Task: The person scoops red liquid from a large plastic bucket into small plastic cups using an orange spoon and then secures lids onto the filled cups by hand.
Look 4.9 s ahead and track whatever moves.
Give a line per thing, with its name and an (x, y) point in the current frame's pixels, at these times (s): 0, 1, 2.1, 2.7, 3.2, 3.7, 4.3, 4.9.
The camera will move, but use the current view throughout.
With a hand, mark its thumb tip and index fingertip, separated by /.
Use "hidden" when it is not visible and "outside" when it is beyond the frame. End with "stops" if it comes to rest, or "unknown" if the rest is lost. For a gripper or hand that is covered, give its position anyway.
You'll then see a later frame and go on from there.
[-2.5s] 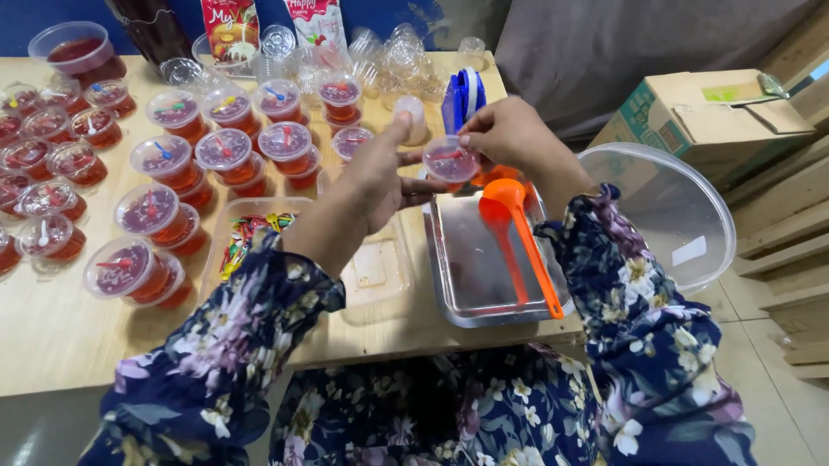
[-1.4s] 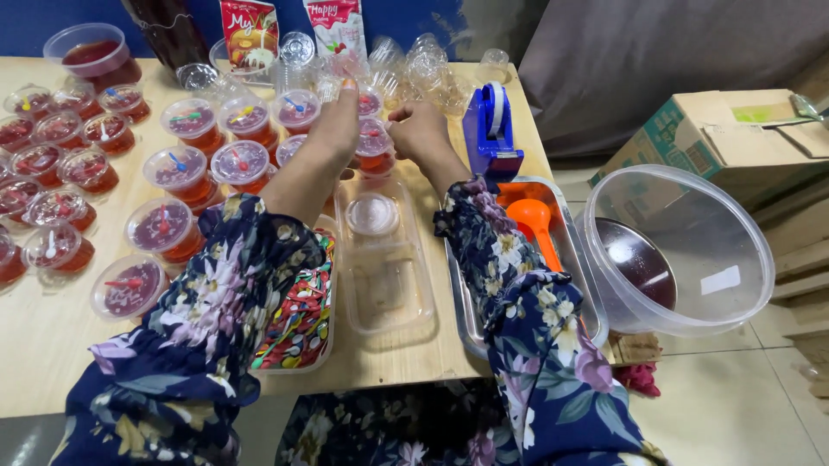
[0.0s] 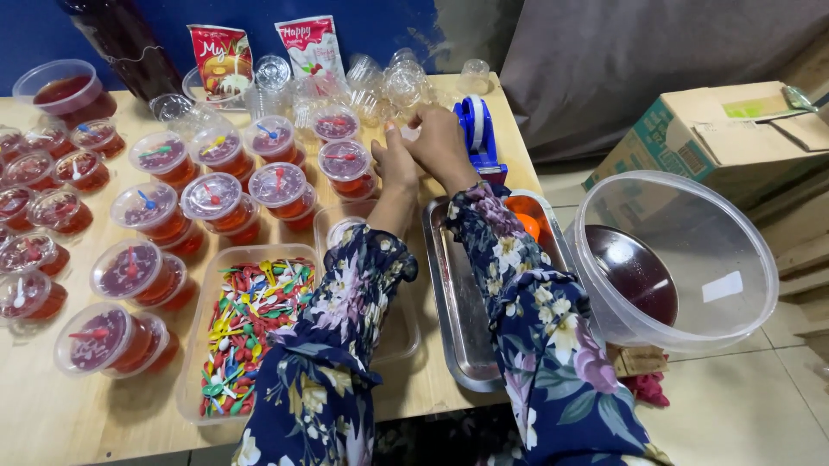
orange plastic ladle: (531, 223) (531, 223) (676, 209) (594, 243) (597, 238) (592, 237) stops
small clear plastic cup: (407, 135) (462, 208) (492, 259) (487, 254) (493, 258) (489, 259) (479, 259) (495, 248)
left hand: (390, 122)/(376, 142) (492, 220)/(419, 182) (503, 277)/(478, 227) (506, 273)/(471, 219) (507, 279)/(478, 225) (503, 277)/(473, 226) (489, 276)/(463, 226) (508, 268)/(472, 222)
right hand: (396, 140)/(411, 126) (504, 213)/(495, 201) (700, 219)/(696, 207) (599, 250)/(606, 246) (605, 232)/(611, 238) (593, 252)/(596, 253) (593, 244)/(601, 243) (590, 241)/(604, 239)

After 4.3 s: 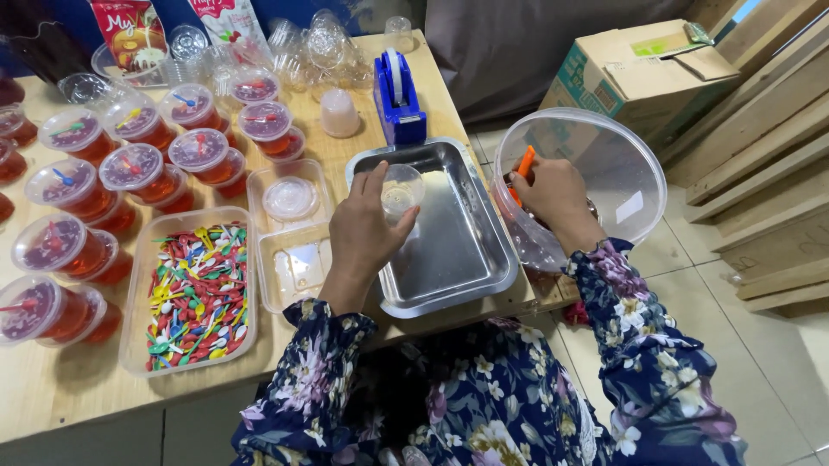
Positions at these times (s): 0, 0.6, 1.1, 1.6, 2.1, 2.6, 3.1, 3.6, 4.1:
small clear plastic cup: (400, 192) (418, 184) (420, 184) (425, 189) (425, 192) (422, 195) (422, 193) (422, 194) (405, 189)
left hand: (413, 208)/(385, 164) (433, 202)/(399, 163) (436, 203)/(403, 165) (435, 205)/(409, 168) (436, 207)/(409, 170) (434, 210)/(408, 171) (432, 214)/(409, 168) (431, 216)/(408, 169) (416, 212)/(390, 164)
right hand: (514, 178)/(523, 177) (512, 176)/(526, 173) (512, 177)/(524, 185) (520, 177)/(527, 177) (519, 174)/(533, 181) (518, 200)/(529, 202) (513, 190)/(534, 198) (513, 192)/(530, 201) (515, 198)/(524, 200)

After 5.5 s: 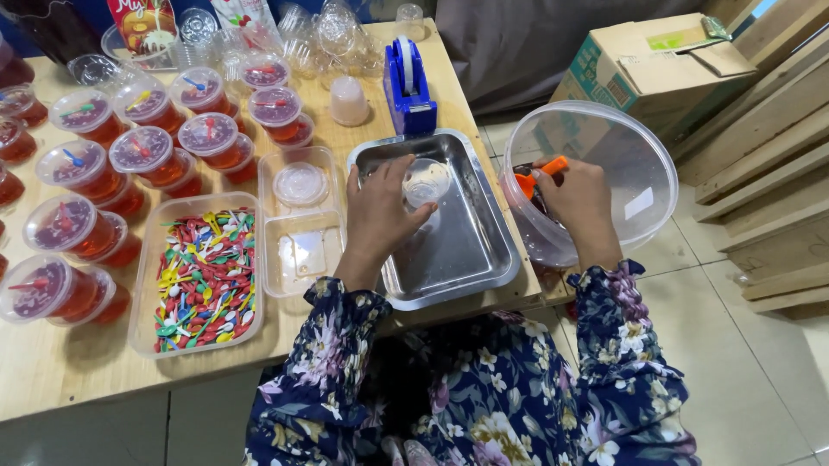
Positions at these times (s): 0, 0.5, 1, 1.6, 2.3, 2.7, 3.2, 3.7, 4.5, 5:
orange plastic ladle: (531, 181) (536, 187) (554, 171) (534, 179) (591, 159) (619, 117) (500, 108) (495, 121) (541, 191) (580, 176)
small clear plastic cup: (425, 184) (426, 185) (424, 176) (441, 140) (431, 134) (427, 139) (422, 141) stops
left hand: (432, 207)/(411, 157) (432, 209)/(412, 159) (438, 199)/(411, 149) (447, 166)/(426, 110) (445, 157)/(407, 101) (440, 158)/(404, 113) (437, 160)/(401, 117) (439, 157)/(398, 119) (438, 161)/(400, 122) (440, 162)/(403, 125)
right hand: (535, 176)/(543, 174) (538, 174)/(542, 178) (569, 150)/(568, 157) (538, 169)/(540, 168) (636, 133)/(619, 145) (690, 95)/(665, 102) (531, 91)/(521, 95) (526, 110)/(516, 112) (547, 180)/(556, 187) (610, 161)/(600, 170)

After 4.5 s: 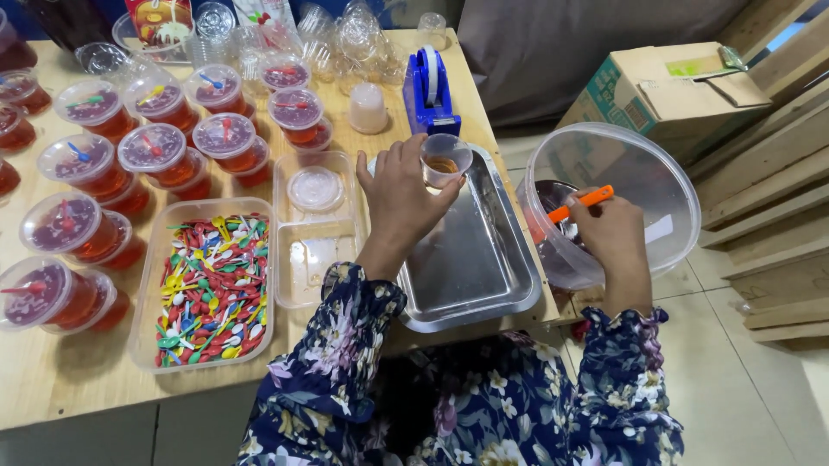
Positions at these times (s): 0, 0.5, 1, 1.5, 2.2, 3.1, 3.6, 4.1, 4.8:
orange plastic ladle: (560, 214) (603, 202) (654, 178) (570, 150) (561, 159) (560, 209) (615, 192) (647, 173) (545, 153)
right hand: (568, 203)/(575, 210) (636, 189)/(624, 197) (719, 170)/(698, 173) (616, 136)/(608, 141) (592, 172)/(585, 166) (572, 198)/(570, 203) (668, 180)/(652, 184) (700, 165)/(688, 168) (587, 142)/(574, 143)

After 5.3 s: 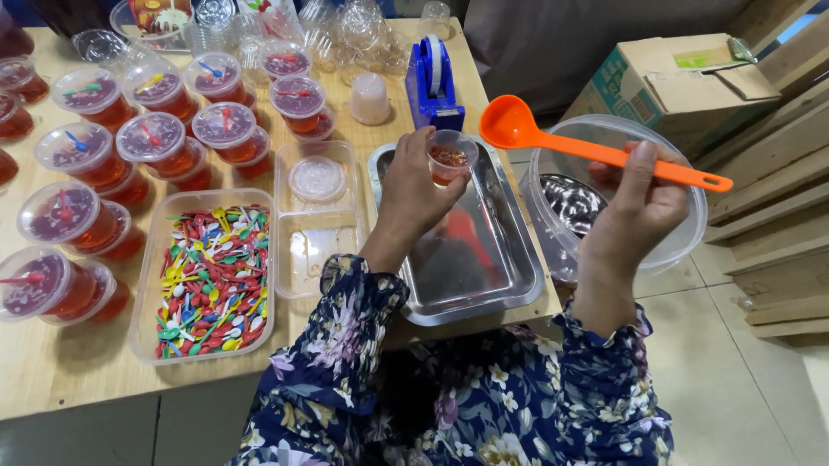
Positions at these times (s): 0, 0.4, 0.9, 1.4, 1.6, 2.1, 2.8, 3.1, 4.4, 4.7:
orange plastic ladle: (586, 150) (616, 181) (572, 204) (656, 168) (638, 149) (523, 153) (631, 157) (559, 208) (534, 155) (540, 156)
right hand: (654, 144)/(632, 147) (653, 165)/(645, 173) (587, 192)/(588, 197) (723, 157)/(707, 160) (705, 135)/(688, 138) (547, 160)/(543, 155) (670, 151)/(663, 154) (573, 201)/(574, 199) (569, 158)/(561, 159) (555, 176)/(554, 166)

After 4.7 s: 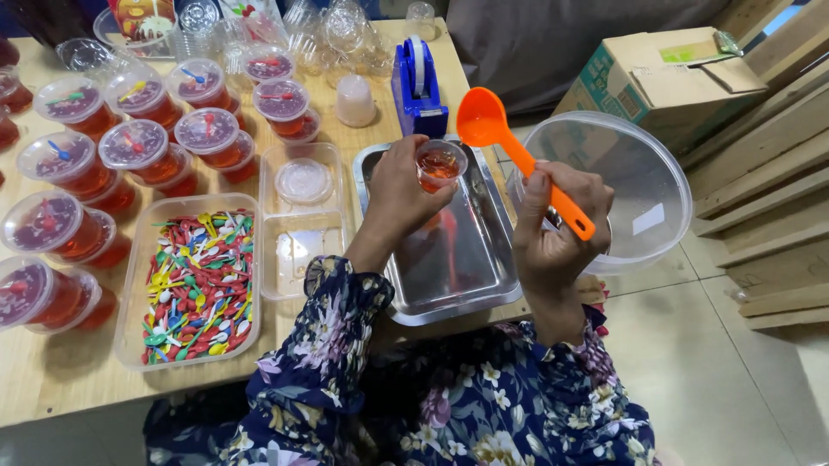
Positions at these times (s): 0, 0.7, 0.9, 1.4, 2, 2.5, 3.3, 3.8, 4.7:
orange plastic ladle: (518, 155) (517, 188) (503, 191) (488, 200) (453, 208) stops
small clear plastic cup: (439, 166) (443, 169) (443, 168) (438, 173) (429, 194) (424, 214) (412, 222) stops
small round clear plastic lid: (303, 180) (303, 180) (303, 180) (303, 180) (303, 180) (303, 180) (303, 180) (301, 186) (331, 147)
left hand: (450, 192)/(425, 141) (454, 193)/(430, 144) (452, 193)/(430, 142) (448, 199)/(426, 144) (437, 219)/(419, 169) (435, 233)/(413, 182) (280, 164)/(289, 158) (225, 154)/(265, 162) (254, 162)/(283, 160)
right hand: (535, 175)/(534, 165) (536, 185)/(533, 188) (526, 186)/(524, 190) (506, 231)/(518, 212) (525, 238)/(534, 221) (447, 224)/(445, 205) (422, 184)/(414, 171) (325, 170)/(322, 164) (353, 144)/(361, 131)

